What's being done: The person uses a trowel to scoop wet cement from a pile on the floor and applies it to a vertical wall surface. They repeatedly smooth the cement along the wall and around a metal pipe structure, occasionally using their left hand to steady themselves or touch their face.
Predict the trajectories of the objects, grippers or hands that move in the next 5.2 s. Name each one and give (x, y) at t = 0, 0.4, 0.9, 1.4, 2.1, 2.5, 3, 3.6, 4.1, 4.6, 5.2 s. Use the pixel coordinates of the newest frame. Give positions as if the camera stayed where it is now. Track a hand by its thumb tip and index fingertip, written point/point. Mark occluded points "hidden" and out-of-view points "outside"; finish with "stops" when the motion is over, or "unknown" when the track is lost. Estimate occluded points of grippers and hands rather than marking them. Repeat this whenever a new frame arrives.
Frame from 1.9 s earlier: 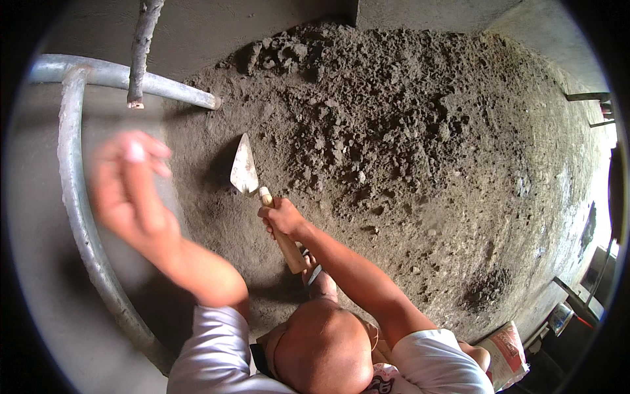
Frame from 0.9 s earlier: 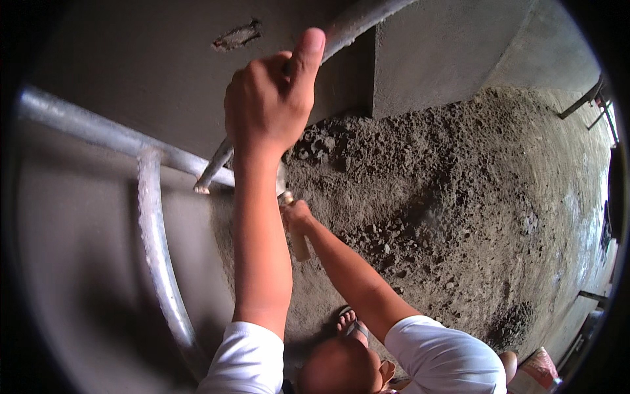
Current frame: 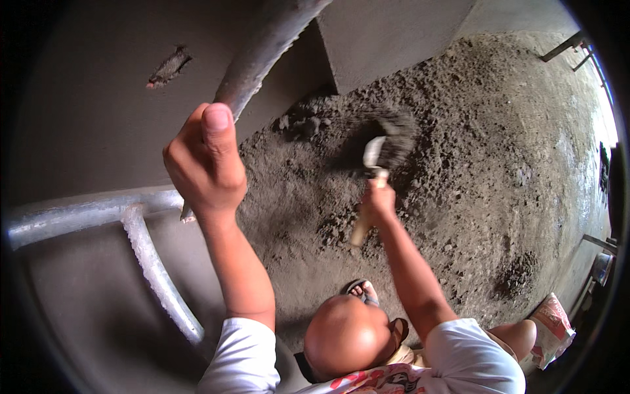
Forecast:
pointed trowel with wooden handle: (379, 176) (289, 197) (284, 171) (366, 175) (323, 177) (330, 171) (351, 202) (345, 179) (338, 167) (333, 156) (338, 156)
left hand: (211, 101)/(220, 140) (162, 130)/(202, 142) (162, 147)/(196, 150) (170, 125)/(202, 140) (206, 110)/(215, 144) (215, 114)/(211, 149) (213, 114)/(211, 149) (211, 120)/(209, 150) (201, 122)/(207, 156) (198, 124)/(212, 152) (207, 130)/(208, 155)
right hand: (366, 181)/(367, 188) (288, 209)/(293, 215) (280, 177)/(284, 189) (356, 180)/(357, 186) (316, 193)/(320, 194) (324, 189)/(329, 190) (344, 217)/(347, 217) (344, 197)/(346, 198) (331, 181)/(334, 185) (328, 167)/(331, 168) (332, 169)/(334, 175)

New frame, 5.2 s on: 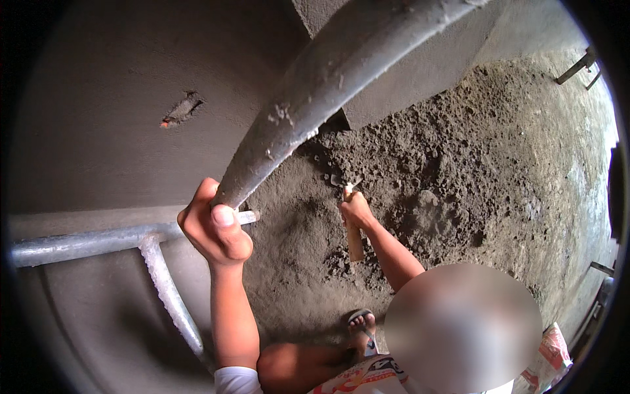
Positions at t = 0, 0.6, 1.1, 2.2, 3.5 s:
pointed trowel with wooden handle: (348, 191) (341, 185) (391, 230) (400, 200) (427, 238)
left hand: (218, 207)/(221, 212) (217, 193)/(219, 209) (223, 187)/(228, 200) (213, 187)/(224, 191) (205, 181)/(221, 191)
right hand: (342, 204)/(344, 209) (335, 195)/(338, 200) (374, 238)/(379, 236) (393, 197)/(393, 200) (410, 245)/(412, 245)

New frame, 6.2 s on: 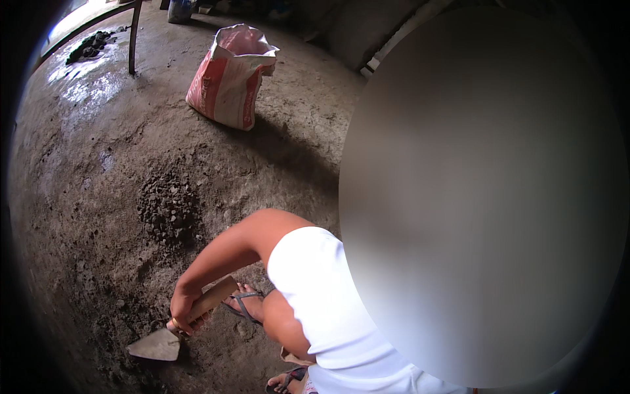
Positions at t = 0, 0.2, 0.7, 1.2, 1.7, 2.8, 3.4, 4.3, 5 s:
pointed trowel with wooden handle: (175, 325) (165, 315) (161, 375) outside outside outside outside outside outside
right hand: (194, 334)/(196, 329) (179, 330)/(184, 324) (169, 386)/(173, 393) (197, 342)/(194, 337) (226, 253)/(229, 250) (209, 338)/(207, 332) (234, 339)/(227, 334) outside/(218, 389) outside

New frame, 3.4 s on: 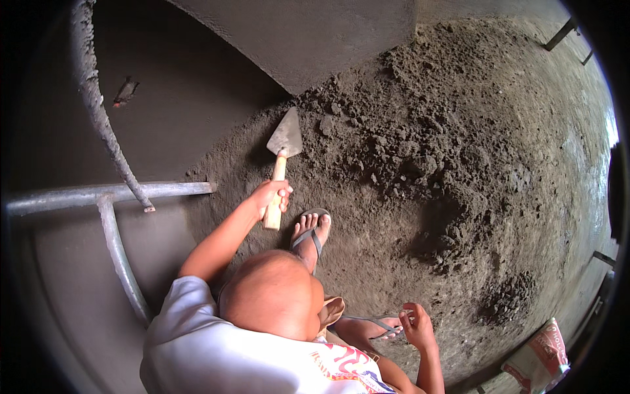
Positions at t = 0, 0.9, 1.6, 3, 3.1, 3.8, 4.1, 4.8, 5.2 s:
pointed trowel with wooden handle: (282, 160) (315, 154) (295, 146) (287, 189) (308, 191) (272, 204) (279, 199) (307, 169) (272, 150)
left hand: (292, 187)/(287, 188) (322, 191)/(317, 190) (305, 178)/(303, 180) (306, 229)/(298, 227) (306, 219)/(295, 217) (243, 202)/(238, 208) (227, 205)/(225, 211) (253, 187)/(246, 196) (253, 198)/(252, 199)
right hand: (403, 314)/(408, 307) (360, 256)/(365, 254) (299, 135)/(292, 144) (287, 184)/(284, 198) (307, 184)/(302, 197) (276, 197)/(275, 207) (280, 191)/(278, 206) (308, 165)/(306, 178) (271, 138)/(265, 153)

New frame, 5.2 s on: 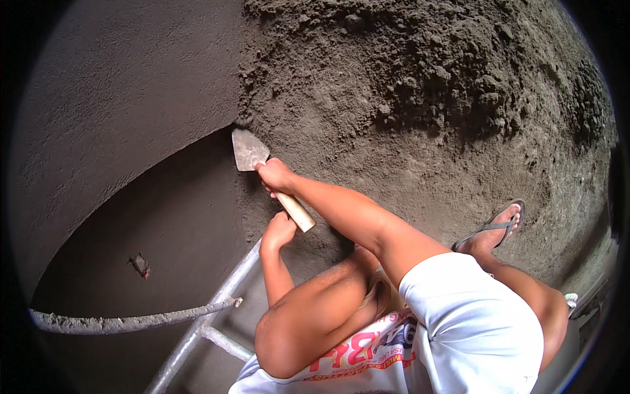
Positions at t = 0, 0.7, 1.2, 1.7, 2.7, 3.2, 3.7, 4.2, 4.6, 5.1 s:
pointed trowel with wooden handle: (266, 172) (273, 150) (271, 144) (285, 118) (301, 94) (302, 124) (277, 141) (280, 121) (293, 89) (235, 74)
left hand: (294, 218)/(296, 217) (306, 182)/(318, 176) (320, 174)/(323, 178) (332, 156)/(333, 158) (343, 141)/(340, 146) (358, 181)/(358, 184) (323, 157)/(325, 168) (328, 146)/(331, 156) (348, 128)/(346, 134) (271, 133)/(262, 134)
right hand: (255, 165)/(264, 181) (266, 140)/(274, 156) (261, 134)/(271, 152) (273, 107)/(283, 126) (293, 78)/(299, 101) (296, 118)/(304, 134) (263, 134)/(280, 149) (270, 112)/(284, 127) (286, 75)/(295, 92) (240, 64)/(238, 85)

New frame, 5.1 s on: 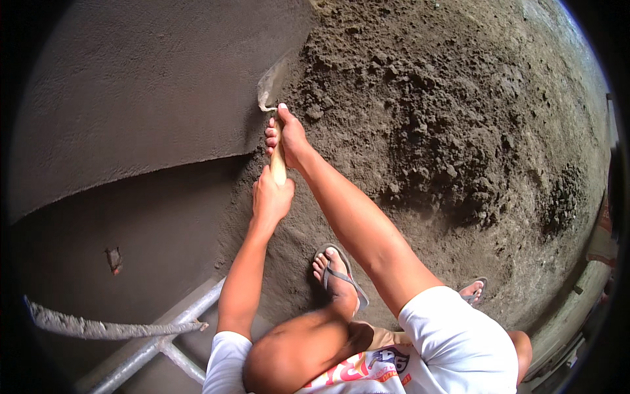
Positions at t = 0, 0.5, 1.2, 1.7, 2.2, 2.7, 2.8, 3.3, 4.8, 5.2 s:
pointed trowel with wooden handle: (275, 113) (283, 111) (320, 108) (300, 162) (330, 152) (412, 54) (433, 30) outside outside outside
left hand: (290, 182)/(279, 179) (290, 176)/(287, 175) (306, 174)/(303, 175) (323, 227)/(323, 223) (357, 209)/(355, 215) (296, 150)/(286, 143) (231, 110)/(226, 103) (160, 42)/(143, 13) (175, 50)/(150, 20) (180, 46)/(158, 14)
right hand: (282, 105)/(273, 125) (291, 100)/(280, 119) (331, 97)/(316, 114) (298, 154)/(299, 165) (323, 146)/(327, 157) (414, 67)/(418, 69) (436, 39)/(443, 45) (437, 4)/(445, 6) outside outside

